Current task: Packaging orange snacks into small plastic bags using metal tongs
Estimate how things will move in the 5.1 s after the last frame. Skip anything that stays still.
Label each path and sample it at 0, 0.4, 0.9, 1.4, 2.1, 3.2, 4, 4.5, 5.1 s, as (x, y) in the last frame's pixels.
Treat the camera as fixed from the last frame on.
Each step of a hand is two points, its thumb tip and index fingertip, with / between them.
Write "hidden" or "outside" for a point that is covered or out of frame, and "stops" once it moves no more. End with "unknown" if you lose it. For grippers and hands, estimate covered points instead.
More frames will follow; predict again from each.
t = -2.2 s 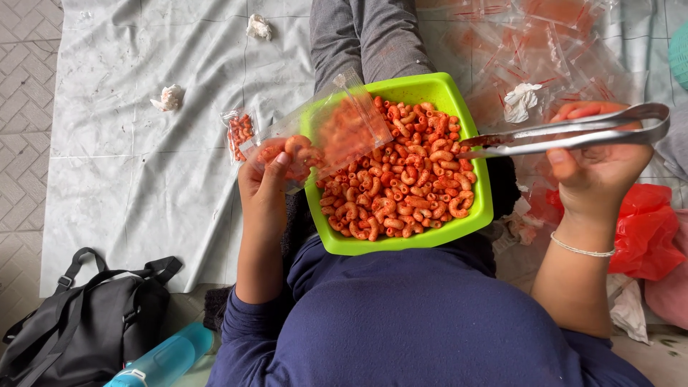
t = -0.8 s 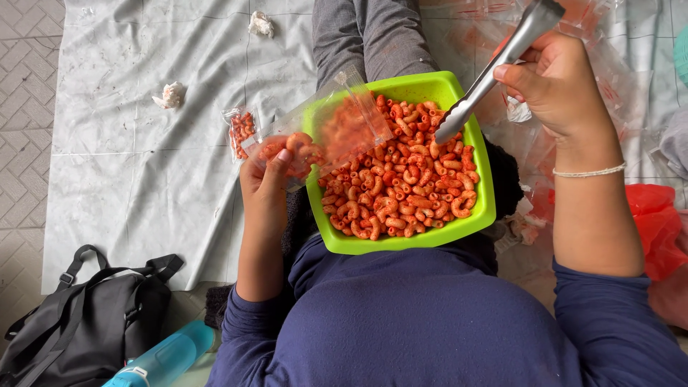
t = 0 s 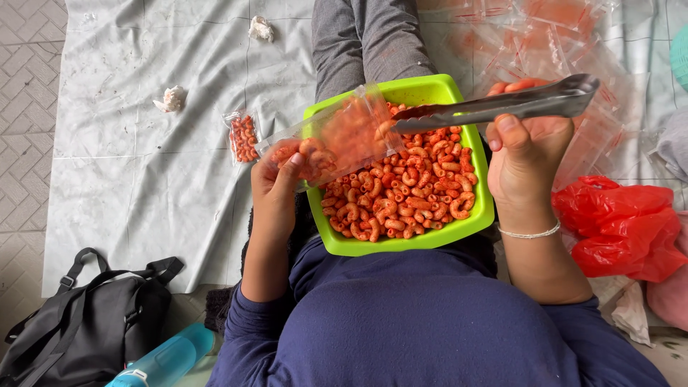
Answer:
metal tongs: (497, 106) (520, 93) (509, 91) (499, 98) (459, 93) (436, 90) (446, 88) stops
clear plastic bag partly filled with snacks: (331, 138) (334, 139) (347, 150) (348, 153) (354, 147) (367, 147) (368, 144) stops
orange macaroni snack piece: (384, 129) (405, 129) (404, 156) (397, 161) (351, 138) hidden hidden hidden hidden
left hand: (301, 156)/(312, 150) (303, 157)/(313, 151) (315, 163)/(323, 157) (318, 164)/(326, 157) (323, 154)/(334, 149) (338, 163)/(327, 162) (343, 153)/(333, 157) stops
right hand: (503, 117)/(516, 94) (531, 98)/(536, 78) (517, 97)/(518, 70) (503, 109)/(503, 83) (465, 101)/(474, 73) (437, 102)/(453, 65) (447, 102)/(468, 64) (458, 98)/(482, 60) (457, 98)/(481, 66)

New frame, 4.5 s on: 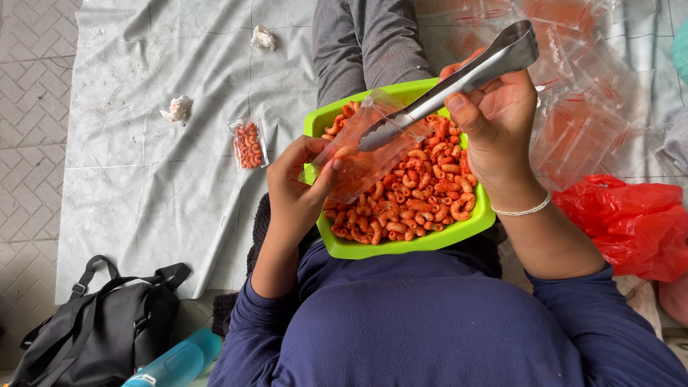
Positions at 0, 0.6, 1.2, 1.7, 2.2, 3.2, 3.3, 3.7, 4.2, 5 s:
metal tongs: (449, 87) (446, 91) (452, 89) (451, 88) (452, 86) (446, 91) (446, 91) (446, 96) (457, 95) (510, 90)
clear plastic bag partly filled with snacks: (367, 147) (369, 146) (371, 143) (371, 142) (372, 141) (378, 139) (379, 139) (379, 138) (380, 135) (346, 131)
left hand: (340, 156)/(331, 159) (340, 158)/(332, 160) (340, 154)/(336, 155) (346, 152)/(342, 151) (350, 167)/(341, 143) (356, 163)/(342, 129) (358, 163)/(344, 128) (360, 168)/(341, 120) (346, 177)/(345, 136) (323, 158)/(315, 134)
right hand: (452, 100)/(476, 62) (452, 100)/(475, 68) (456, 99)/(483, 65) (456, 98)/(479, 66) (459, 95)/(482, 66) (455, 100)/(479, 64) (454, 104)/(477, 65) (455, 105)/(470, 68) (474, 98)/(486, 66) (531, 94)/(537, 73)

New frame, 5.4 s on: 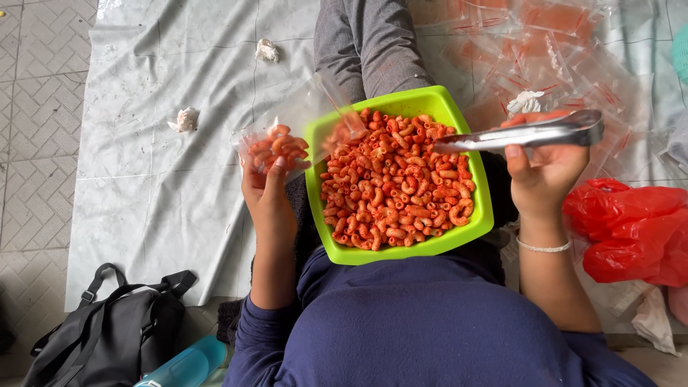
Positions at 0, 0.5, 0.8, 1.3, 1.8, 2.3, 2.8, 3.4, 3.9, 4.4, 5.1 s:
metal tongs: (520, 134) (529, 135) (515, 142) (541, 120) (461, 120) (505, 84) (488, 86) (481, 62) (506, 70) (542, 120) (518, 116)
clear plastic bag partly filled with snacks: (303, 129) (318, 133) (321, 129) (325, 122) (303, 125) (332, 135) (345, 141) (351, 137) (338, 147) (332, 144) (334, 141)
orange macaroni snack piece: hidden hidden hidden hidden hidden (407, 126) (415, 134) (403, 117) (417, 136) (416, 147) (415, 147)
left hand: (283, 158)/(279, 143) (299, 161)/(293, 144) (300, 162)/(293, 146) (303, 158)/(298, 145) (282, 159)/(271, 151) (307, 164)/(299, 145) (326, 164)/(330, 157) (327, 166)/(325, 153) (318, 161)/(318, 156) (313, 158)/(308, 152) (318, 161)/(315, 143)
right hand: (511, 143)/(542, 120) (520, 145)/(560, 118) (513, 151)/(545, 123) (534, 131)/(579, 99) (443, 148)/(466, 101) (516, 84)/(524, 64) (505, 76)/(501, 74) (498, 49)/(495, 50) (515, 62)/(519, 53) (524, 133)/(568, 98) (517, 119)/(541, 99)

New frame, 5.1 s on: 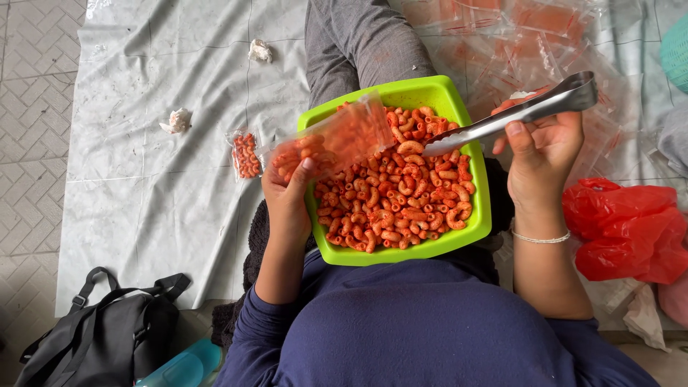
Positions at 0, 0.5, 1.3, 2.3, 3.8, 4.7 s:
metal tongs: (512, 116) (510, 116) (538, 106) (527, 126) (522, 119) (523, 103)
left hand: (313, 162)/(309, 144) (309, 158)/(307, 145) (308, 156)/(306, 147) (304, 157)/(303, 158) (303, 166)/(307, 161) (297, 163)/(291, 175)
right hand: (511, 119)/(534, 100) (513, 119)/(535, 98) (546, 110)/(561, 90) (522, 135)/(556, 109) (513, 132)/(543, 96) (514, 119)/(529, 79)

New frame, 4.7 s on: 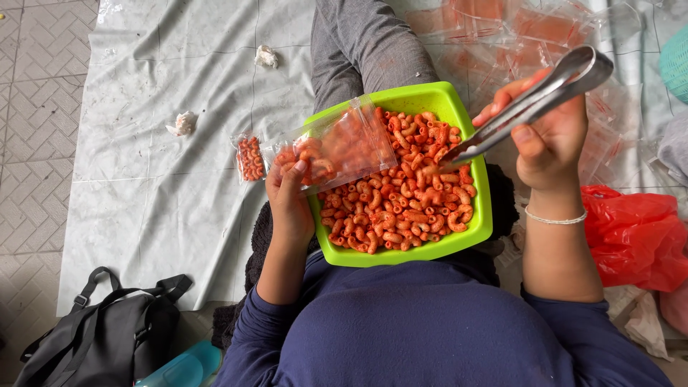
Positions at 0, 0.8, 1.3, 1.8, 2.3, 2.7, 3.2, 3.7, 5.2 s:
metal tongs: (525, 109) (503, 113) (545, 71) (471, 70) (465, 85) (442, 92) (444, 82) (424, 88) (454, 161)
clear plastic bag partly filled with snacks: (338, 148) (338, 148) (351, 154) (351, 163) (348, 160) (346, 160) (350, 162) (341, 165) (334, 151)
orange macaroni snack piece: hidden (416, 160) (434, 149) (388, 155) (366, 167) (363, 166) (371, 164) hidden (352, 156)
left hand: (303, 165)/(297, 177) (305, 166)/(298, 178) (318, 170)/(321, 164) (324, 174)/(325, 162) (324, 173)/(323, 160) (325, 173)/(326, 159) (350, 183)/(333, 163) (345, 182)/(327, 165) (337, 172)/(321, 151)
right hand: (516, 124)/(530, 85) (496, 124)/(513, 97) (535, 84)/(547, 41) (471, 74)/(473, 43) (460, 92)/(467, 55) (436, 105)/(445, 67) (440, 100)/(443, 59) (415, 116)/(410, 67) (433, 171)/(473, 142)

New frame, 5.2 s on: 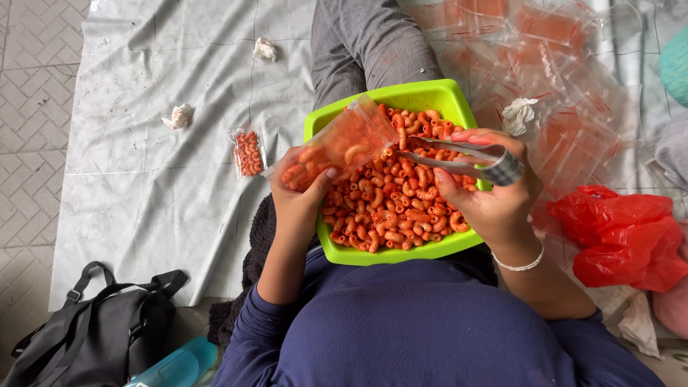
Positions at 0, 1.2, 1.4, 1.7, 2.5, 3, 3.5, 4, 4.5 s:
metal tongs: (460, 158) (499, 125) (494, 102) (490, 83) (503, 88) (449, 83) (442, 87) (442, 88) (519, 62)
clear plastic bag partly filled with snacks: (337, 146) (333, 142) (333, 142) (333, 142) (341, 151) (347, 156) (348, 155) (347, 151) (336, 146)
orange macaroni snack piece: (355, 152) (353, 147) (353, 148) (353, 148) (362, 158) (369, 166) hidden hidden hidden
orange macaroni snack piece: hidden (408, 114) (408, 114) (405, 116) (409, 130) (373, 148) (360, 157) (358, 154) (344, 148)
left hand: (340, 168)/(323, 146) (331, 167)/(318, 149) (331, 168)/(318, 149) (331, 167)/(318, 150) (338, 175)/(328, 153) (346, 181)/(335, 158) (345, 178)/(337, 157) (343, 174)/(339, 149) (331, 171)/(326, 148)
right hand: (438, 168)/(480, 139) (477, 140)/(511, 110) (475, 116)/(502, 83) (486, 85)/(511, 69) (519, 87)/(519, 68) (456, 83)/(476, 44) (443, 94)/(469, 42) (440, 100)/(468, 54) (515, 68)/(562, 27)

